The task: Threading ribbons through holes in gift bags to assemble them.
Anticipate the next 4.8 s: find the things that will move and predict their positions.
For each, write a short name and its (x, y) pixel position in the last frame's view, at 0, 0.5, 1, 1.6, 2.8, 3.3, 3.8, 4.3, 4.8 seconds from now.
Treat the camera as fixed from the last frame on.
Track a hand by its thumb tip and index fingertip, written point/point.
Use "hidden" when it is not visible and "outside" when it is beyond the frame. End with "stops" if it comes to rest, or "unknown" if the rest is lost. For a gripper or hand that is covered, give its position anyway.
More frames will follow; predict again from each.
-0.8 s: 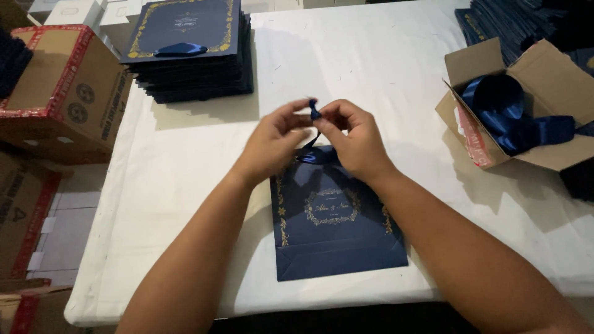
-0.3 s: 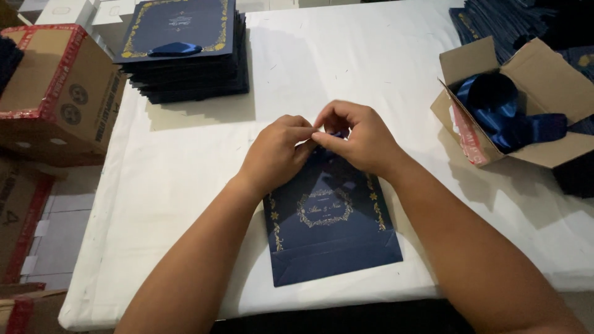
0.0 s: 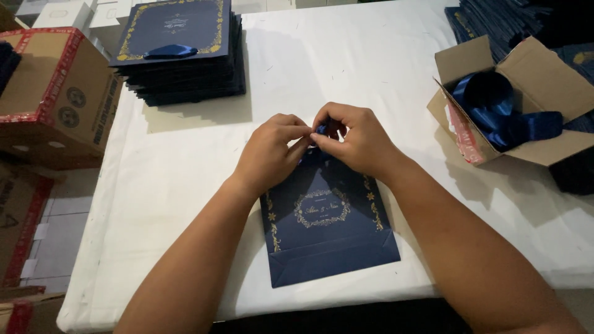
navy satin ribbon: (318, 139) (318, 135) (316, 126) (316, 126) (317, 128) (318, 127) (308, 119) (321, 119) (334, 124)
left hand: (310, 138)/(316, 134) (310, 138)/(314, 131) (312, 130)/(317, 127) (313, 131)/(318, 128) (313, 134)/(320, 135) (315, 134)/(321, 139) (309, 121)/(313, 116) (306, 154)/(294, 137) (312, 152)/(310, 138)
right hand: (312, 137)/(314, 130) (321, 126)/(322, 121) (323, 113)/(320, 115) (324, 111)/(324, 113) (329, 109)/(326, 121) (332, 103)/(330, 119) (302, 125)/(303, 109) (328, 101)/(315, 99) (348, 94)/(332, 95)

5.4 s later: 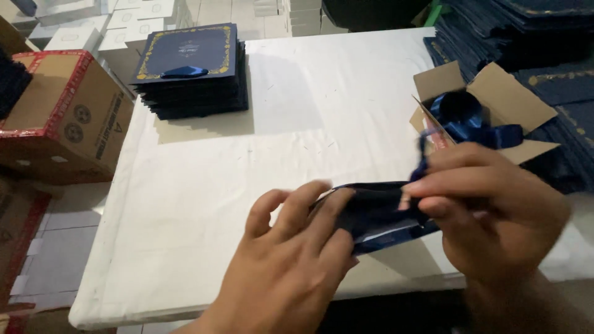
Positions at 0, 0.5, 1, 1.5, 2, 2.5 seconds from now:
navy gift bag with gold print: (376, 215) (385, 199) (371, 206) (358, 162) (329, 144) (115, 11)
left hand: (355, 250)/(336, 244) (390, 269)/(362, 265) (328, 234)/(335, 236) (313, 163)/(307, 134) (278, 142)/(267, 117) (271, 165)/(263, 168)
right hand: (427, 202)/(413, 191) (366, 289)/(387, 242) (416, 245)/(406, 206) (426, 161)/(477, 103) (388, 153)/(380, 130) (183, 28)/(157, 18)

